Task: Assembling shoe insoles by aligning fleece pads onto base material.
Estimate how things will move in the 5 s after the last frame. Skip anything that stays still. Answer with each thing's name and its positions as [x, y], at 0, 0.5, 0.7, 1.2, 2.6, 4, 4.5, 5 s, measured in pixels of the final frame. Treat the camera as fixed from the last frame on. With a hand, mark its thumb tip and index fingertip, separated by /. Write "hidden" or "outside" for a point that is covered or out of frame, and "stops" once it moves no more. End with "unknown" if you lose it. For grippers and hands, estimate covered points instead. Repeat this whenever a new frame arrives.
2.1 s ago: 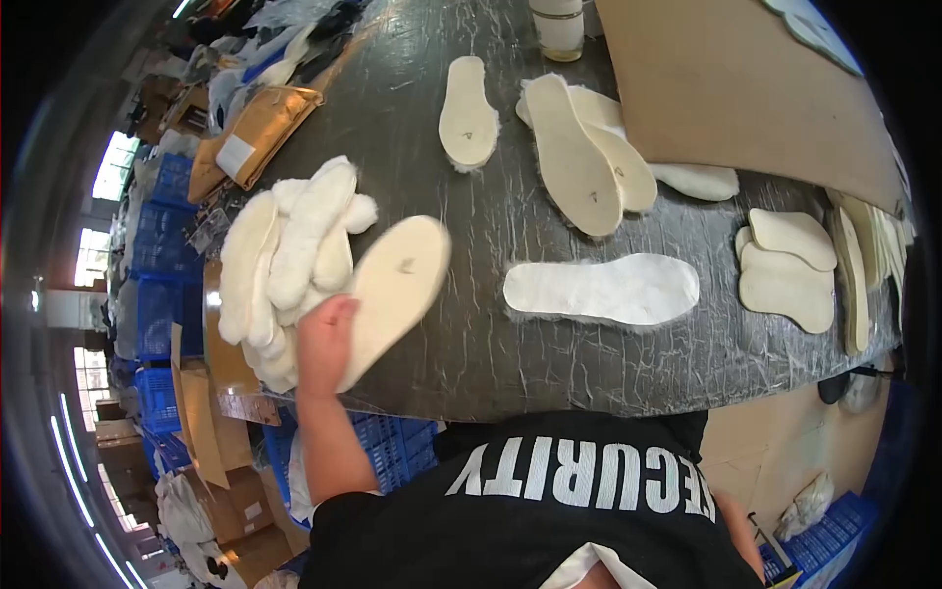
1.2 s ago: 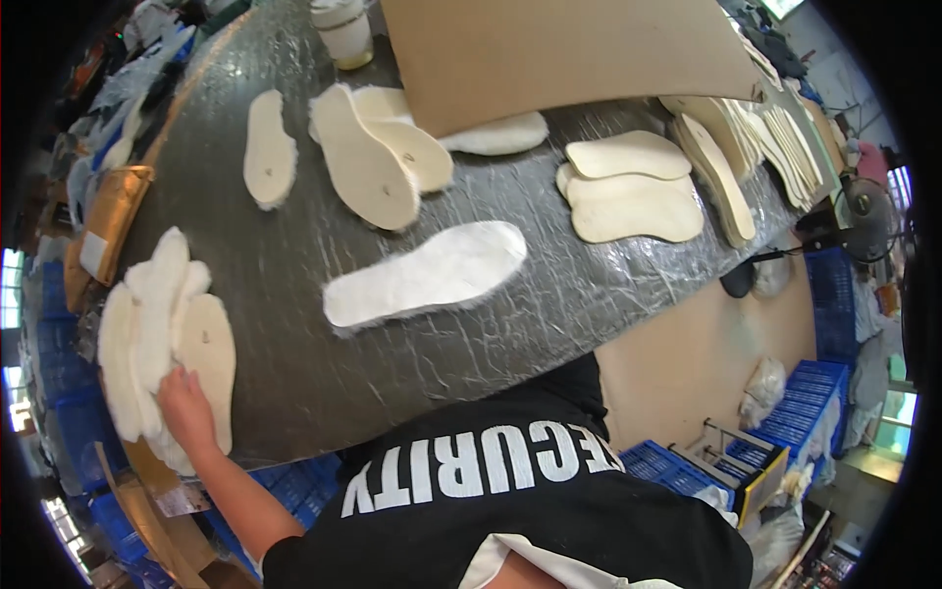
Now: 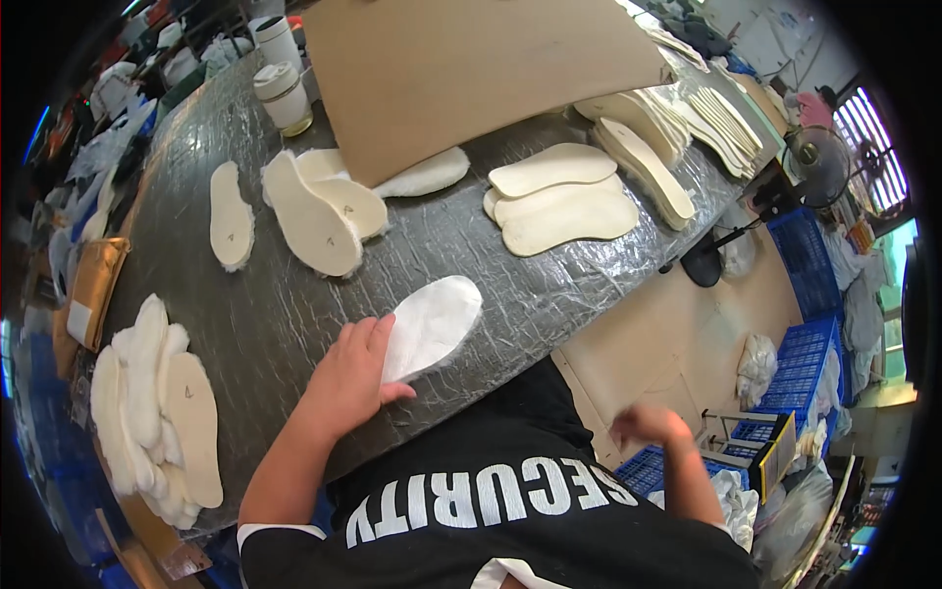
white fleece pad: [412, 342] [453, 335] stops
cream insole base: [568, 222] [583, 212] [587, 206] [677, 200] [435, 311] [445, 309] stops
left hand: [406, 396]/[389, 324] [494, 239]/[505, 229] [506, 247]/[512, 240] [508, 160]/[513, 185] [415, 406]/[393, 342] [424, 397]/[395, 339] [422, 388]/[394, 341] [408, 367]/[389, 347]
right hand: [612, 443]/[611, 434] [520, 249]/[526, 236] [625, 215]/[626, 213] [781, 249]/[763, 246] [481, 313]/[459, 313] [486, 313]/[463, 316] [472, 383]/[452, 367] [471, 388]/[451, 364]

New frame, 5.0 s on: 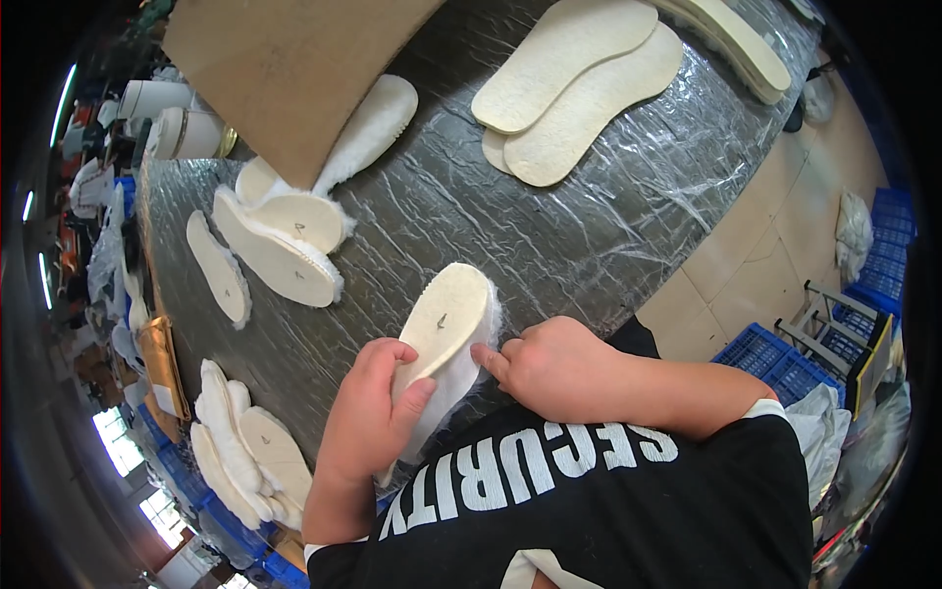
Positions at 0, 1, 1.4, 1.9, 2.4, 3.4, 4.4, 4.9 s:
white fleece pad: [450, 395] [450, 395] [450, 395] [450, 395] [450, 395] [450, 395] [377, 321] [373, 323]
cream insole base: [436, 339] [439, 344] [438, 344] [442, 346] [446, 343] [420, 369] [428, 352] [430, 349]
left hand: [429, 388]/[407, 361] [446, 403]/[406, 353] [440, 402]/[406, 350] [460, 406]/[418, 347] [468, 395]/[424, 341] [351, 366]/[356, 354] [353, 360]/[366, 356] [350, 360]/[364, 361]
right hand: [515, 378]/[488, 348] [524, 373]/[502, 360] [522, 373]/[499, 362] [521, 375]/[505, 366] [526, 374]/[509, 360] [404, 376]/[399, 365] [409, 337]/[404, 321] [410, 333]/[403, 316]

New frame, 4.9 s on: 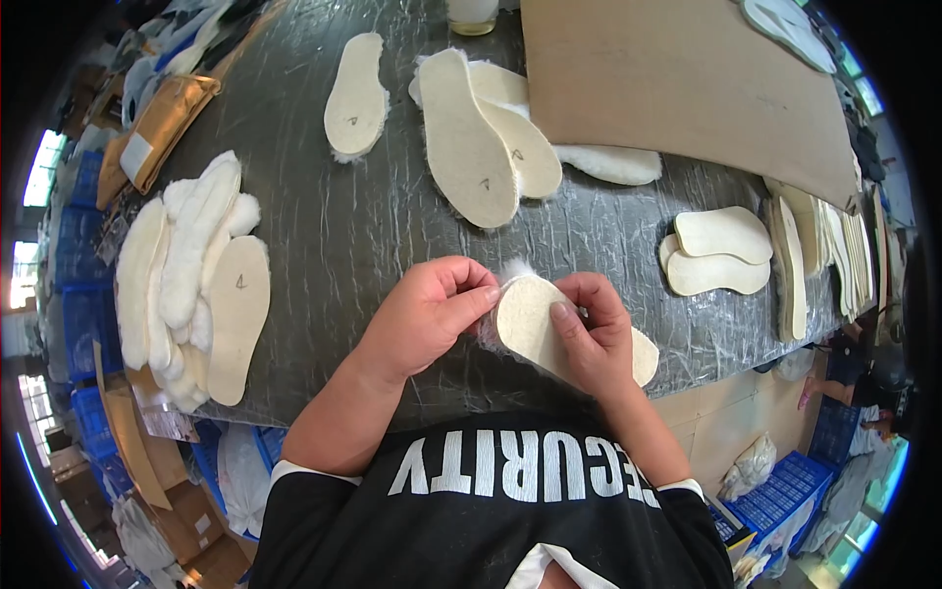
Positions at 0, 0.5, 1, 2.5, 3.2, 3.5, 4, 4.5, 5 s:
white fleece pad: [511, 275] [515, 275] [513, 300] [535, 350] [537, 361] [575, 382] [569, 396] [568, 403] [533, 332]
cream insole base: [553, 331] [550, 333] [548, 344] [531, 366] [565, 339] [571, 341] [563, 361] [578, 382] hidden
left hand: [494, 289]/[499, 298] [490, 302]/[496, 303] [502, 326]/[491, 304] [496, 368]/[498, 353] [508, 333]/[491, 246] [539, 361]/[548, 327] [524, 364]/[538, 349] [569, 416]/[566, 372] [497, 354]/[487, 259]
right hand: [549, 309]/[552, 292] [541, 314]/[551, 296] [518, 344]/[539, 324] [536, 385]/[555, 347] [573, 313]/[563, 315] [567, 318]/[542, 324] [553, 342]/[528, 351] [516, 363]/[503, 371] [616, 331]/[628, 285]

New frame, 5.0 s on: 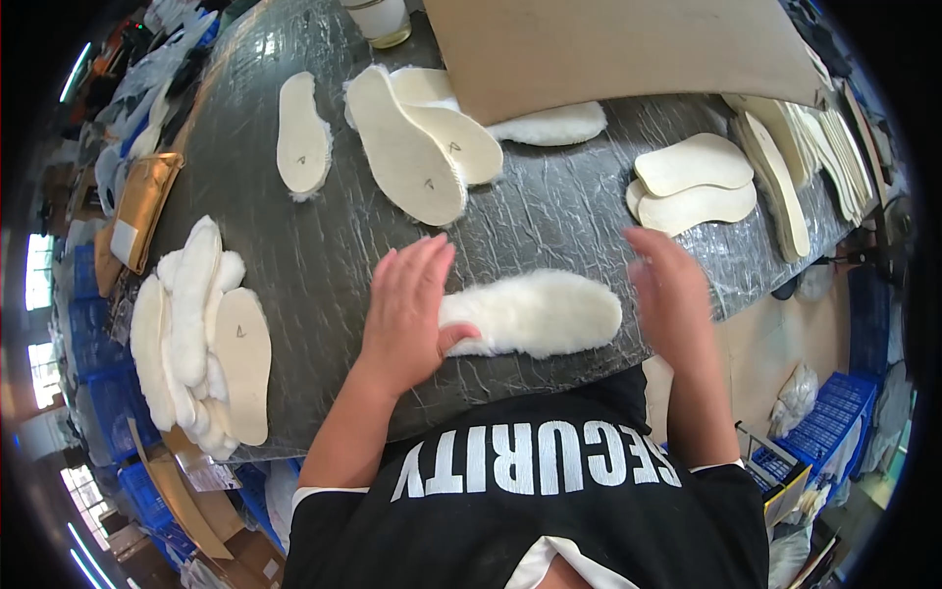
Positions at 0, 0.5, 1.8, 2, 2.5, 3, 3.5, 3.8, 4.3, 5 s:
white fleece pad: [518, 315] [446, 318] [204, 334] stops
cream insole base: [693, 165] [693, 165] [655, 199] [555, 235] [546, 262] [539, 256] [506, 145] [426, 190] [343, 305] [394, 352]
white fleece pad: hidden outside outside outside hidden [733, 17] [789, 50] [856, 223] [468, 325] [459, 349]
white fleece pad: hidden hidden hidden hidden hidden outside [653, 16] stops
white fleece pad: hidden hidden hidden hidden hidden outside [593, 0] stops
left hand: [485, 344]/[452, 256] [406, 376]/[380, 323] [613, 137]/[661, 181] [532, 219]/[577, 229] [502, 294]/[549, 277] [491, 275]/[547, 259] [399, 160]/[521, 135] [324, 198]/[436, 154] [310, 339]/[343, 269] [397, 421]/[367, 349]
right hand: [601, 295]/[603, 245] [573, 304]/[579, 248] [609, 299]/[621, 272] [641, 71]/[650, 56] outside [664, 50]/[653, 24] [812, 62]/[819, 57] [708, 193]/[718, 177] [395, 414]/[363, 380] [529, 305]/[534, 296]

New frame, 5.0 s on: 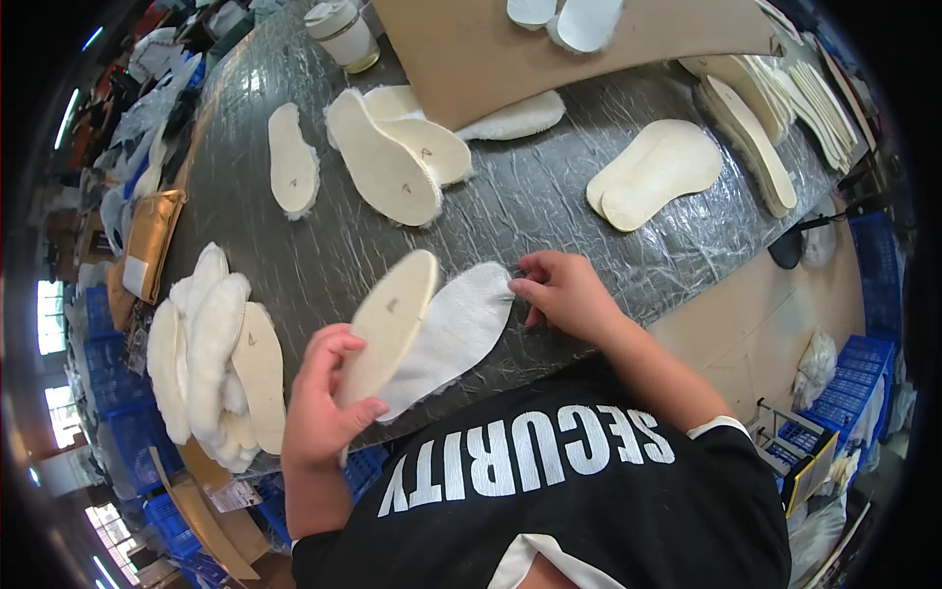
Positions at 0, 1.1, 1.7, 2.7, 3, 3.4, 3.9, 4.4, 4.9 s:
cream insole base: [380, 339] [394, 280] [368, 289] [326, 291] [436, 334] [474, 328] [471, 325] [470, 326] [481, 321]
white fleece pad: [446, 336] [713, 222] [709, 207] stops
white fleece pad: [589, 21] [589, 21] [608, 5] [458, 316] [528, 310] stops
left hand: [390, 407]/[360, 344] [395, 326]/[376, 280] [375, 336]/[354, 295] [324, 355]/[308, 298] [432, 399]/[412, 336] [461, 391]/[459, 325] [466, 390]/[459, 325] [463, 385]/[462, 323] [472, 382]/[471, 320]
right hand: [514, 291]/[519, 284] [768, 240]/[775, 221] [600, 48]/[606, 28] [470, 338]/[466, 329] [578, 292]/[577, 270] [571, 312]/[554, 283] [566, 312]/[550, 285] [566, 311]/[551, 284] [537, 341]/[533, 259]

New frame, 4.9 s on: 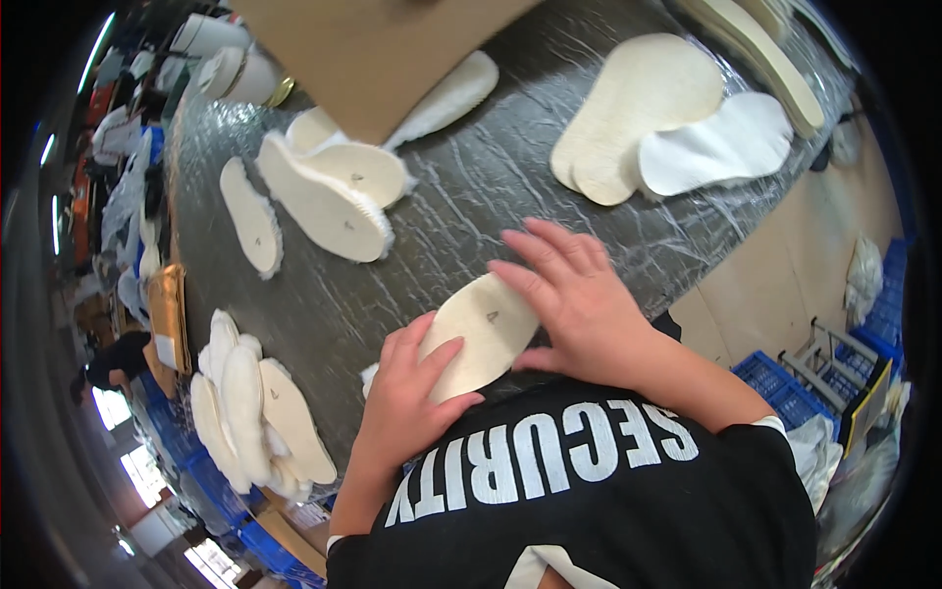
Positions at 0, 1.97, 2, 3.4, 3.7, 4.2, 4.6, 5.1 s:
cream insole base: [464, 345] [457, 356] [457, 356] [459, 371] [453, 384] [476, 345] [491, 351] [510, 368]
white fleece pad: [369, 378] [391, 359] [390, 359] [412, 357] [419, 368] [446, 388] [479, 388] [508, 397]
left hand: [472, 402]/[455, 343] [395, 353]/[411, 352] [395, 353]/[411, 352] [414, 396]/[382, 358] [437, 402]/[416, 363] [387, 393]/[367, 346] [449, 396]/[425, 394] [459, 394]/[455, 393]
right hand: [532, 350]/[500, 269] [452, 344]/[441, 335] [451, 343]/[442, 335] [481, 365]/[466, 326] [474, 374]/[465, 350] [457, 322]/[479, 329] [460, 328]/[467, 349] [459, 353]/[461, 368]

